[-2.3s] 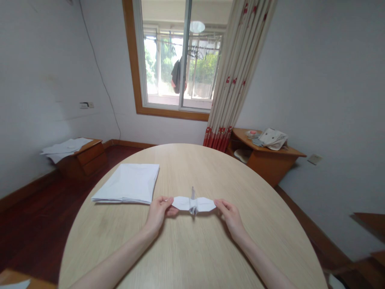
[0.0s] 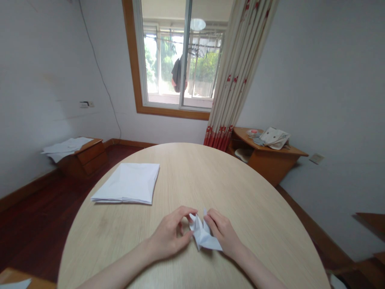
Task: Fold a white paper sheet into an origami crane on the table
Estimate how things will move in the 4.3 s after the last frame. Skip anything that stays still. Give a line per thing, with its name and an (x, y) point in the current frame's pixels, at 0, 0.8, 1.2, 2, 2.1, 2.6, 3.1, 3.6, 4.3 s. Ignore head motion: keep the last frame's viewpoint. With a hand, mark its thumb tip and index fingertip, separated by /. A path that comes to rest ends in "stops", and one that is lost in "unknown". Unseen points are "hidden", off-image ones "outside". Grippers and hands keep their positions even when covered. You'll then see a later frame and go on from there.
white origami crane: (203, 233) (201, 232) (199, 227) (196, 229) (196, 229) (200, 225) (220, 200) (244, 195) (253, 193)
left hand: (190, 232)/(197, 215) (190, 229)/(197, 221) (188, 226)/(193, 222) (190, 221)/(191, 226) (190, 221)/(191, 227) (189, 219)/(198, 218) (212, 206)/(214, 201) (228, 196)/(232, 190) (241, 202)/(243, 187)
right hand: (206, 215)/(208, 228) (205, 216)/(207, 230) (207, 213)/(209, 227) (205, 217)/(204, 224) (205, 218)/(204, 225) (209, 216)/(208, 222) (228, 199)/(226, 203) (248, 192)/(246, 195) (256, 193)/(258, 194)

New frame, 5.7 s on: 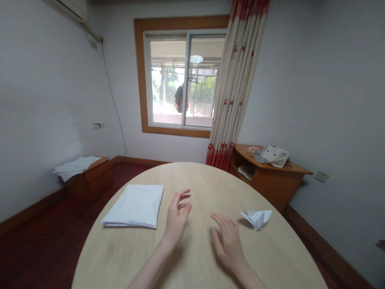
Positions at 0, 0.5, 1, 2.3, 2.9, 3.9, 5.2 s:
white square paper sheet: (137, 205) (137, 205) (137, 205) (142, 199) (169, 214) (202, 242) (199, 246)
left hand: (189, 201)/(190, 192) (125, 198)/(127, 189) (123, 209)/(114, 202) (121, 207)/(125, 200) (141, 225)/(151, 213) (189, 243)/(183, 229) (168, 218)/(177, 215)
right hand: (215, 227)/(211, 217) (167, 205)/(163, 198) (156, 213)/(159, 199) (157, 211)/(153, 199) (194, 225)/(185, 209) (217, 236)/(216, 222) (230, 244)/(215, 224)

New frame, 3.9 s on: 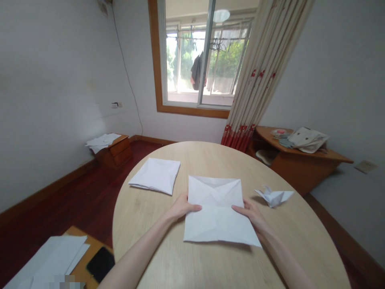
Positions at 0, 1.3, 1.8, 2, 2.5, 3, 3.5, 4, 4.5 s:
white square paper sheet: (217, 208) (215, 210) (216, 208) (214, 213) (212, 214) (210, 214) (209, 216) (212, 215) (213, 215)
left hand: (204, 207)/(199, 197) (186, 185)/(194, 184) (191, 174)/(200, 183) (204, 190)/(205, 192) (207, 213)/(211, 201) (208, 215)/(208, 201) (210, 216)/(209, 201) (211, 217)/(207, 200) (207, 217)/(193, 196)
right hand: (232, 206)/(231, 195) (245, 213)/(230, 196) (244, 190)/(232, 191) (226, 201)/(221, 199) (216, 216)/(211, 204) (213, 218)/(210, 203) (212, 220)/(212, 204) (214, 221)/(218, 203) (221, 222)/(227, 203)

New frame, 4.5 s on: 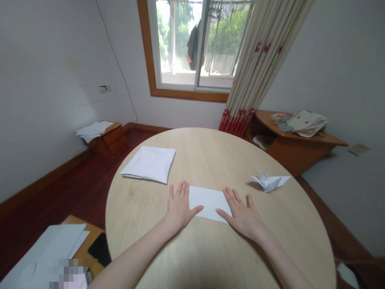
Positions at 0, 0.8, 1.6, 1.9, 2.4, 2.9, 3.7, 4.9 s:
left hand: (202, 205)/(188, 184) (197, 208)/(181, 183) (204, 203)/(203, 188) (204, 204)/(203, 188) (206, 221)/(203, 189) (202, 214)/(200, 191) (201, 209)/(204, 194) (202, 207)/(203, 197)
right hand: (216, 209)/(222, 190) (222, 210)/(226, 189) (211, 204)/(206, 189) (211, 205)/(206, 190) (212, 220)/(210, 191) (213, 219)/(211, 193) (215, 215)/(212, 199) (219, 216)/(213, 200)

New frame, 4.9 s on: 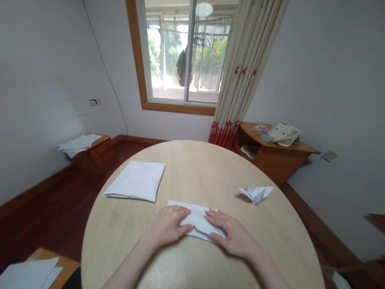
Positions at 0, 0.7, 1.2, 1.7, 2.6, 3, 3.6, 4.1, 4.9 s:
white square paper sheet: (197, 221) (195, 226) (193, 218) (190, 214) (198, 212) (198, 212) (199, 216) (201, 223) (201, 223)
left hand: (191, 226)/(192, 214) (188, 202)/(193, 201) (181, 200)/(193, 188) (181, 204)/(190, 197) unknown
right hand: (208, 235)/(203, 217) (217, 212)/(210, 199) (212, 209)/(198, 198) (196, 225)/(191, 212) (214, 209)/(211, 197) (214, 204)/(214, 193) (215, 212)/(217, 192) (215, 220)/(218, 192) (215, 220)/(217, 192)

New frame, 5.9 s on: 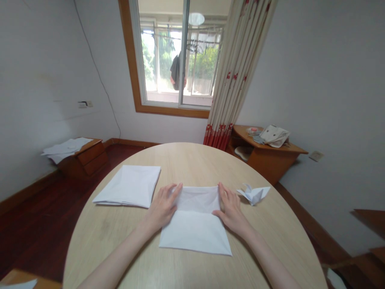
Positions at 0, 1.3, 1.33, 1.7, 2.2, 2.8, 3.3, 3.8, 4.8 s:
white square paper sheet: (197, 218) (196, 229) (196, 228) (194, 225) (193, 225) (193, 225) (195, 225) (195, 224) (194, 222)
left hand: (173, 204)/(182, 184) (180, 218)/(186, 212) (181, 219)/(186, 214) (185, 233)/(191, 225) (190, 230)/(193, 215) (193, 231)/(193, 211) (193, 234)/(192, 211) (192, 236)/(179, 207) (187, 244)/(190, 210)
right hand: (216, 207)/(220, 183) (221, 215)/(214, 217) (219, 216)/(212, 219) (205, 228)/(197, 220) (200, 228)/(192, 214) (197, 226)/(191, 209) (195, 228)/(198, 206) (199, 227)/(210, 205) (200, 236)/(196, 210)

